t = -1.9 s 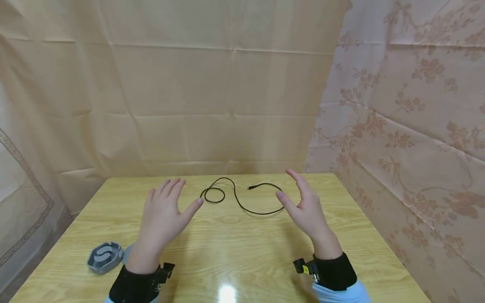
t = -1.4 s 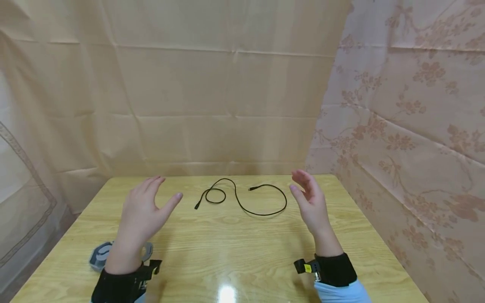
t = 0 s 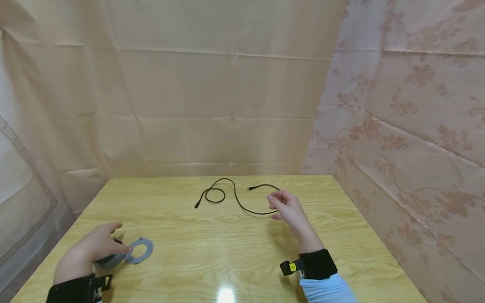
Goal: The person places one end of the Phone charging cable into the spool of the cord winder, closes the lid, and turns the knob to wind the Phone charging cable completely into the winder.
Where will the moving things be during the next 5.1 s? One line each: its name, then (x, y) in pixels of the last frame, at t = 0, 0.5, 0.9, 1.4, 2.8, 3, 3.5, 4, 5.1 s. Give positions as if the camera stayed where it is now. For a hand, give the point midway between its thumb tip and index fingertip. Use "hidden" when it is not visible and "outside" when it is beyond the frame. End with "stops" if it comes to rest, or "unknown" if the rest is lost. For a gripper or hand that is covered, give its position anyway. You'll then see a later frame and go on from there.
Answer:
gray cord winder with hinged lid: (111, 257) (112, 255) (113, 255) (114, 250) (194, 218) (204, 222) (225, 229) (225, 236) (221, 237)
left hand: (129, 235) (128, 244) (127, 249) (126, 244) (200, 217) (210, 222) (230, 232) (232, 239) (224, 234)
right hand: (270, 195) (253, 201) (237, 206) (221, 211) (250, 203) (255, 205) (265, 210) (266, 211) (251, 228)

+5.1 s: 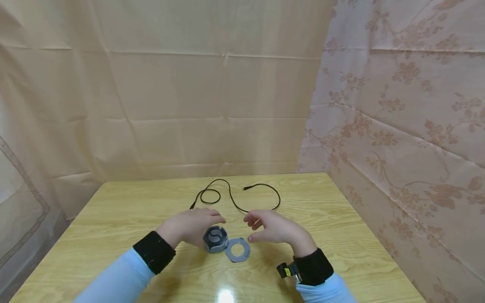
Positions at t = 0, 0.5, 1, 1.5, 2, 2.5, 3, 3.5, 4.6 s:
gray cord winder with hinged lid: (216, 239) (217, 240) (216, 240) (216, 233) (222, 236) (229, 242) stops
left hand: (219, 236) (219, 238) (215, 239) (215, 235) (221, 241) (229, 248) (226, 245) (218, 229) (223, 244)
right hand: (246, 229) (238, 235) (241, 229) (244, 220) (246, 224) (249, 227) (254, 222) (246, 218) (234, 238)

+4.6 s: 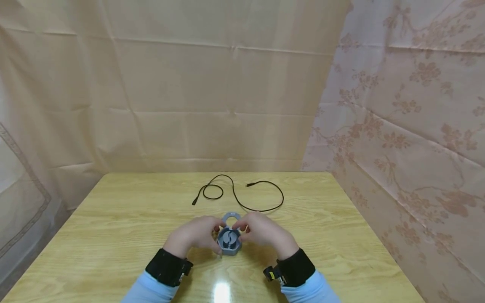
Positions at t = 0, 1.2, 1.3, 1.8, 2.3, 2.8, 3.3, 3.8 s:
left hand: (225, 241) (226, 243) (226, 243) (227, 243) (226, 244) (226, 244) (222, 232) (217, 213)
right hand: (237, 235) (234, 238) (235, 238) (236, 240) (236, 244) (236, 245) (244, 228) (248, 211)

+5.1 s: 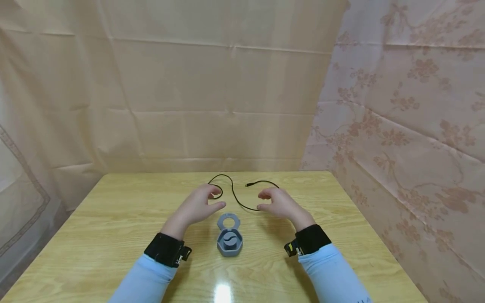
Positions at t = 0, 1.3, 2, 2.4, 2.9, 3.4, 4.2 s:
black phone charging cable: (232, 186) (232, 188) (229, 192) (225, 201) (229, 201) (230, 197) (215, 190)
left hand: (224, 198) (225, 199) (218, 186) (225, 195) (230, 203) (226, 201) (184, 193)
right hand: (259, 202) (267, 215) (250, 195) (239, 199) (237, 201) (240, 199) (271, 190)

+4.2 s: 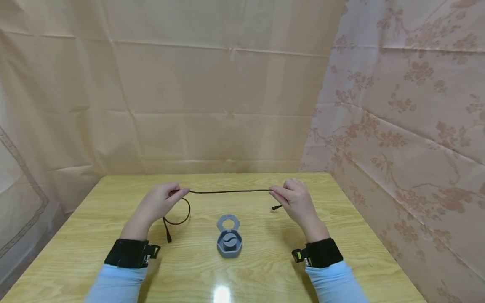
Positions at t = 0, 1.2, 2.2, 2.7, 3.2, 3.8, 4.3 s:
black phone charging cable: (216, 192) (230, 190) (228, 192) (225, 189) (223, 206) (213, 209) (228, 209)
left hand: (184, 195) (152, 201) (141, 196) (132, 197) (139, 200) (174, 186) (231, 211)
right hand: (271, 191) (298, 185) (303, 188) (310, 189) (291, 190) (262, 193) (250, 209)

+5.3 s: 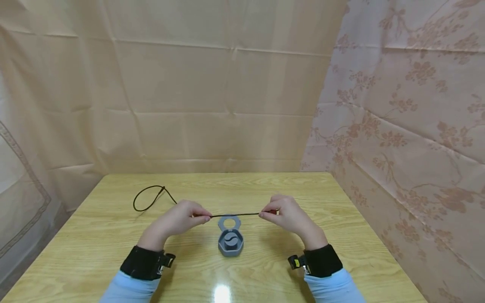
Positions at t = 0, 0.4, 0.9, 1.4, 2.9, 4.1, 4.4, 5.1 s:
black phone charging cable: (214, 216) (215, 222) (216, 229) (217, 232) (219, 239) stops
left hand: (212, 220) (213, 225) (214, 231) (215, 234) (216, 241) (217, 244) (217, 246) (219, 238)
right hand: (261, 215) (262, 226) (263, 232) (261, 239) (249, 241) stops

